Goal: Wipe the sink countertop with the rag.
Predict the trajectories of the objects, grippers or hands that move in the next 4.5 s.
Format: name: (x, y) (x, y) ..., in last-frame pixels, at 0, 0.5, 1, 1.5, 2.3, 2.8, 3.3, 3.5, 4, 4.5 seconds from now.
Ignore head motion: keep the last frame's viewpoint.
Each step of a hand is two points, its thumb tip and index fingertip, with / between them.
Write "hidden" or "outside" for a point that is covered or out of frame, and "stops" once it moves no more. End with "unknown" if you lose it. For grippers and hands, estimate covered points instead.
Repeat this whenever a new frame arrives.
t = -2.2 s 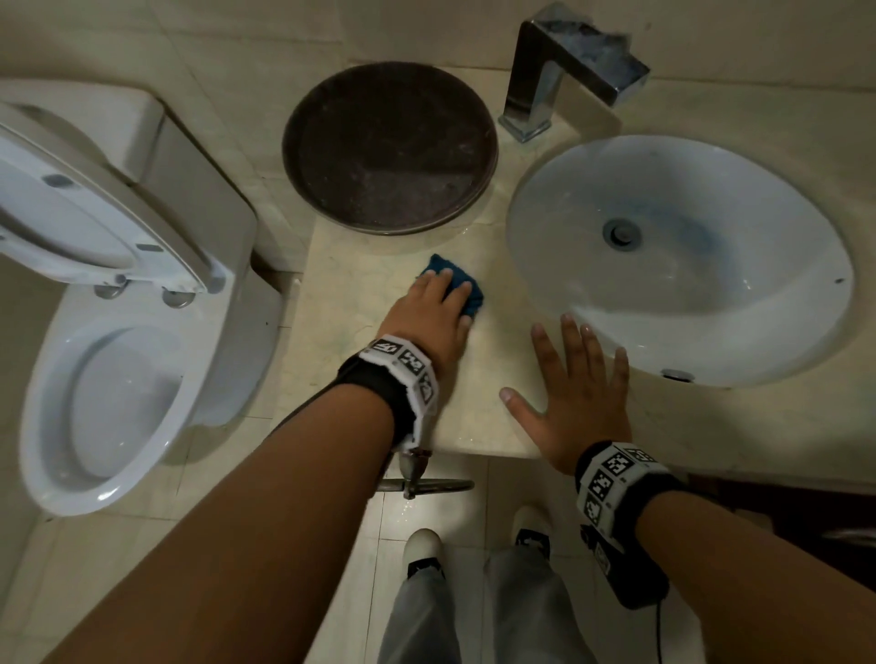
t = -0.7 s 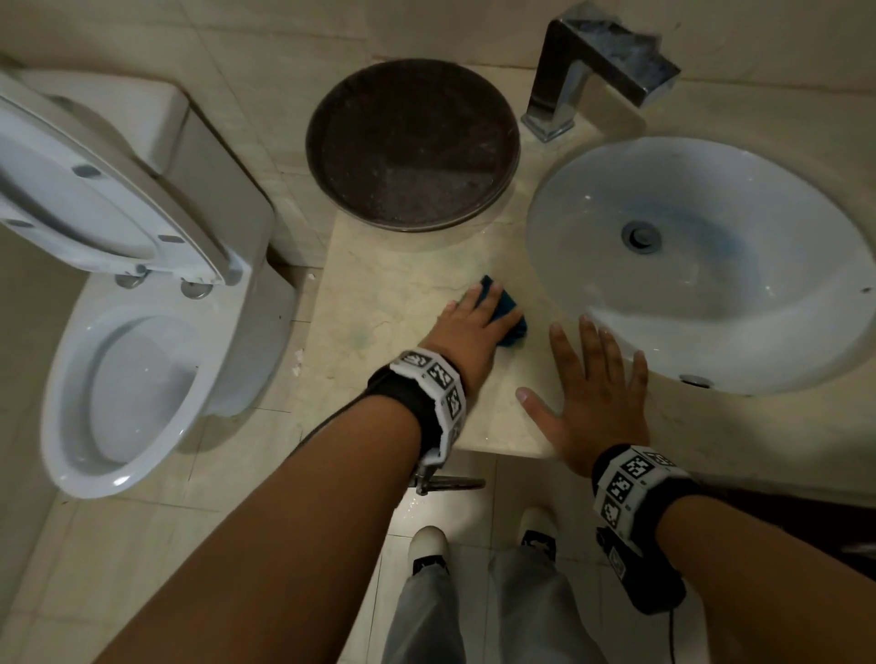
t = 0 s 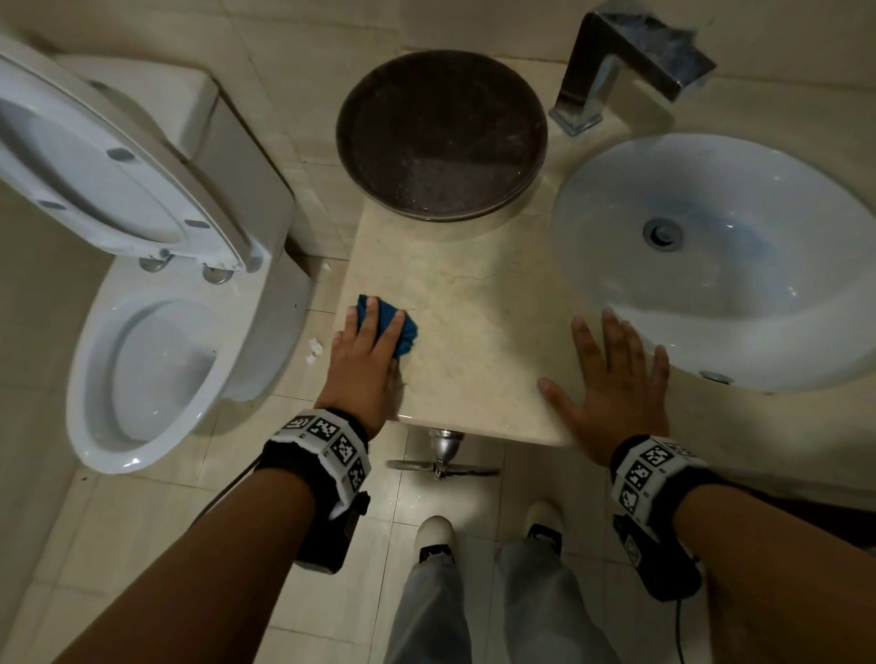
blue rag: (387, 324) (474, 259) (542, 256) (497, 275) (555, 231) (543, 270) (451, 327) (474, 322) (523, 296) (563, 266)
left hand: (394, 353)/(398, 305) (474, 290)/(486, 244) (526, 290)/(556, 246) (489, 299)/(504, 258) (544, 260)/(566, 230) (508, 309)/(537, 288) (458, 371)/(449, 339) (497, 370)/(487, 316) (543, 347)/(538, 284) (587, 315)/(585, 267)

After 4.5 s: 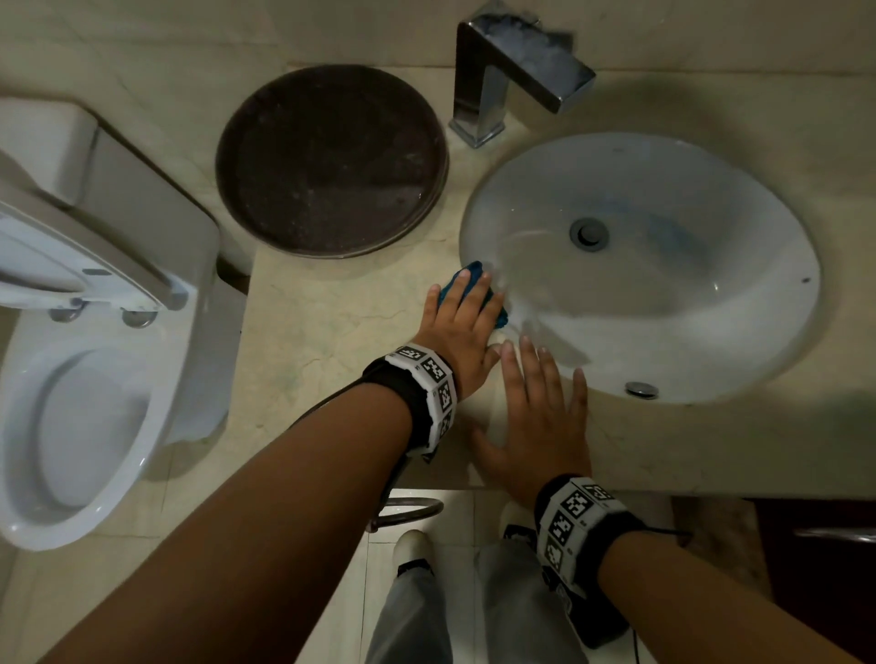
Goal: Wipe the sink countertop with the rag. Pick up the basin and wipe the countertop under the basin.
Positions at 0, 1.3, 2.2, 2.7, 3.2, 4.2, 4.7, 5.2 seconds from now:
blue rag: (475, 293) (437, 410) (533, 347) (516, 284) (503, 241) (389, 203) (377, 203) (410, 194)
left hand: (503, 344)/(499, 291) (453, 467)/(457, 405) (519, 353)/(541, 319) (495, 270)/(517, 257) (439, 192)/(466, 206) (379, 158)/(344, 174) (251, 175)/(247, 156) (257, 205)/(244, 218)
right hand: (465, 421)/(507, 347) (539, 437)/(557, 371) (538, 432)/(556, 372) (534, 366)/(568, 280) (516, 244)/(550, 239) (430, 165)/(419, 149) (381, 182)/(375, 157) (414, 180)/(410, 154)

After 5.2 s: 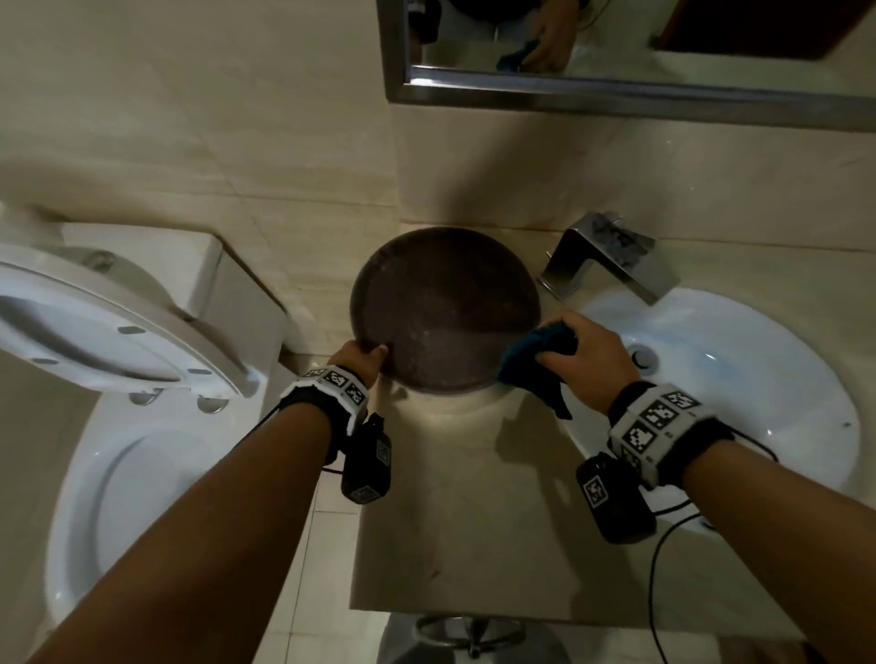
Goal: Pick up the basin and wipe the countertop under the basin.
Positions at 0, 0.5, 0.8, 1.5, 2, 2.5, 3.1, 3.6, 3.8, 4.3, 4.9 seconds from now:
blue rag: (537, 363) (550, 375) (558, 380) (558, 376) (469, 345) (434, 350) (414, 313) (431, 299) (469, 301) (544, 350) (416, 276)
round dark brown basin: (445, 309) (444, 311) (439, 314) (379, 321) (331, 301) (306, 295) (288, 294) (292, 302) (301, 301) (318, 307) (285, 301)
left hand: (384, 345)/(364, 348) (385, 352)/(361, 346) (375, 356)/(352, 343) (303, 360)/(285, 331) (250, 354)/(235, 325) (227, 350)/(214, 321) (216, 350)/(201, 322) (215, 351)/(201, 324) (224, 350)/(213, 321) (241, 353)/(232, 326) (210, 354)/(195, 323)
right hand: (541, 352)/(538, 332) (556, 363)/(555, 346) (563, 371)/(561, 349) (564, 360)/(569, 334) (469, 358)/(461, 333) (430, 359)/(420, 329) (409, 337)/(397, 314) (435, 318)/(421, 281) (464, 352)/(464, 284) (543, 389)/(553, 323) (420, 293)/(404, 263)

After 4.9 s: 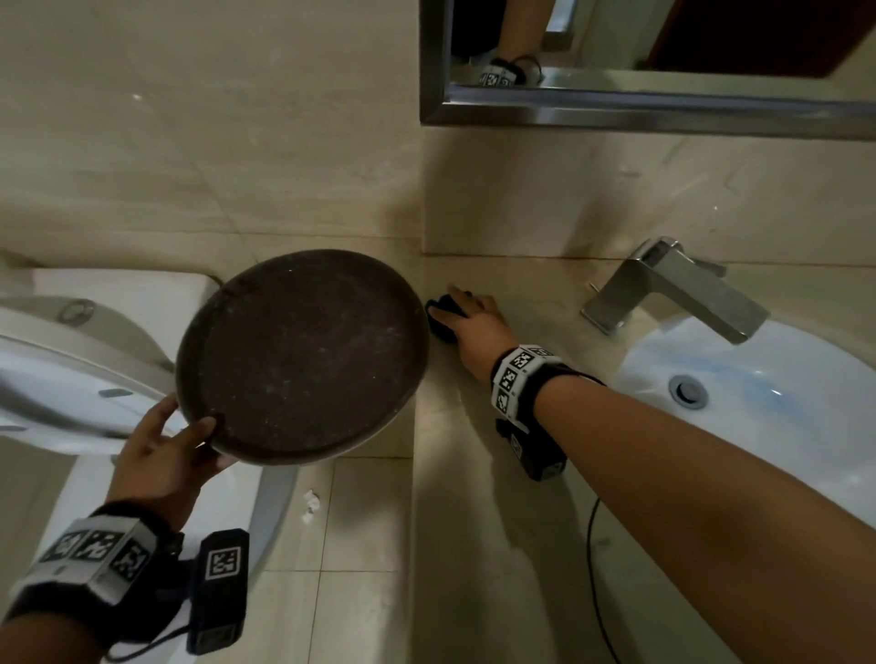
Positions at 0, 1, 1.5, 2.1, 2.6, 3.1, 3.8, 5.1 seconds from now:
blue rag: (446, 316) (570, 338) (607, 386) (491, 322) (512, 405) (628, 460) (490, 308) (621, 407)
round dark brown basin: (302, 356) (350, 361) (365, 363) (362, 355) (380, 356) (415, 357) (358, 346) (399, 374)
left hand: (213, 424)/(194, 387) (259, 419)/(246, 389) (276, 420)/(262, 384) (272, 414)/(255, 383) (292, 415)/(271, 380) (331, 415)/(312, 380) (270, 414)/(246, 377) (313, 444)/(292, 404)
right hand: (453, 335)/(432, 301) (560, 382)/(558, 318) (606, 422)/(609, 368) (494, 343)/(478, 305) (528, 423)/(497, 412) (660, 460)/(618, 469) (499, 312)/(478, 286) (633, 455)/(615, 385)

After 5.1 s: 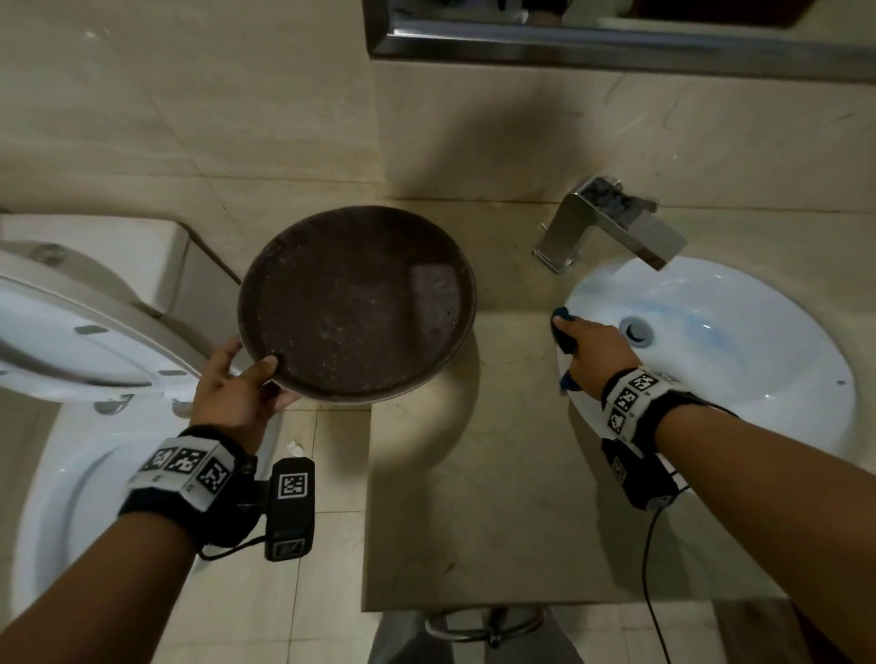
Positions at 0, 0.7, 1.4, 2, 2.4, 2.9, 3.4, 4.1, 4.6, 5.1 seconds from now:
blue rag: (564, 335) (490, 311) (562, 415) (478, 454) (467, 453) (559, 392) (442, 364) (445, 262) (537, 288) (584, 341)
round dark brown basin: (357, 303) (343, 312) (386, 374) (368, 382) (364, 381) (364, 362) (333, 319) (304, 291) (362, 288) (424, 293)
left hand: (276, 362)/(257, 329) (258, 376)/(237, 339) (308, 450)/(283, 410) (284, 466)/(259, 425) (277, 455)/(255, 415) (281, 433)/(261, 393) (257, 388)/(234, 355) (235, 356)/(213, 328) (294, 350)/(275, 315) (352, 342)/(336, 311)
right hand: (572, 377)/(560, 316) (473, 342)/(463, 302) (584, 428)/(554, 420) (501, 471)/(468, 441) (476, 480)/(446, 436) (569, 416)/(563, 372) (433, 388)/(410, 360) (434, 281)/(429, 248) (519, 306)/(526, 271) (592, 347)/(593, 309)

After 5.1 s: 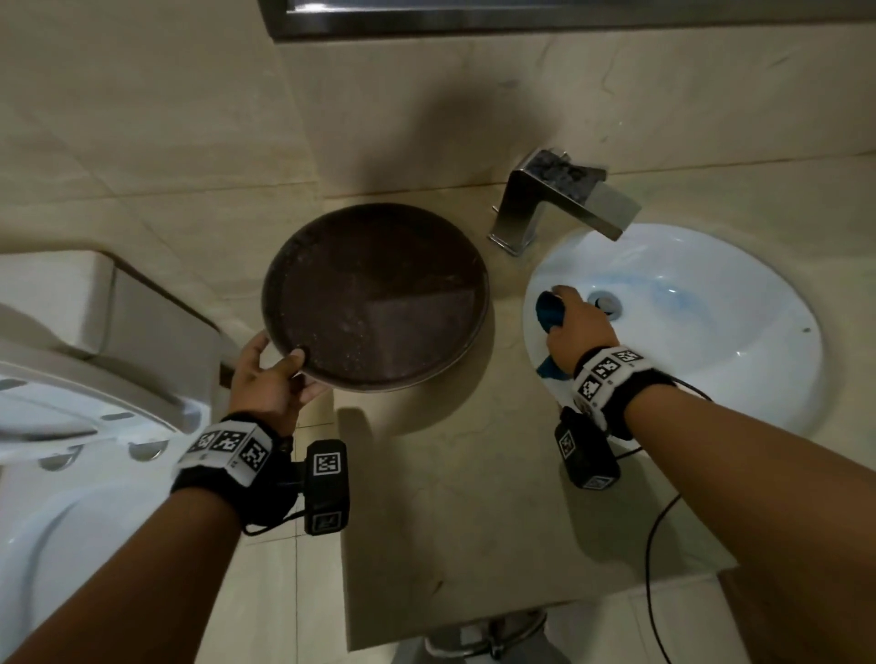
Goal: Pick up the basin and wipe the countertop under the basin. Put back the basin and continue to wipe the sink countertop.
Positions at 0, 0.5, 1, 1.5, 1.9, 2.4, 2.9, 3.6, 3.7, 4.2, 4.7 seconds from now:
blue rag: (552, 323) (594, 333) (603, 340) (608, 339) (604, 343) (599, 357) (525, 416) (530, 445) (563, 436) (673, 508) (745, 465)
round dark brown basin: (375, 296) (382, 292) (392, 291) (403, 287) stops
left hand: (303, 359)/(282, 328) (314, 348)/(289, 326) (325, 349)/(304, 328) (333, 354)/(326, 334) (327, 353)/(329, 335) (340, 348)/(302, 329) (453, 470)/(444, 405) (520, 574)/(440, 459) (520, 572)/(439, 456) (707, 564)/(627, 445) (707, 571)/(633, 444)
right hand: (559, 329)/(556, 289) (600, 339)/(604, 299) (610, 348)/(615, 306) (616, 348)/(618, 305) (612, 349)/(610, 307) (607, 365)/(603, 321) (530, 435)/(517, 384) (541, 476)/(518, 426) (578, 462)/(558, 413) (702, 541)/(660, 495) (755, 483)/(745, 434)

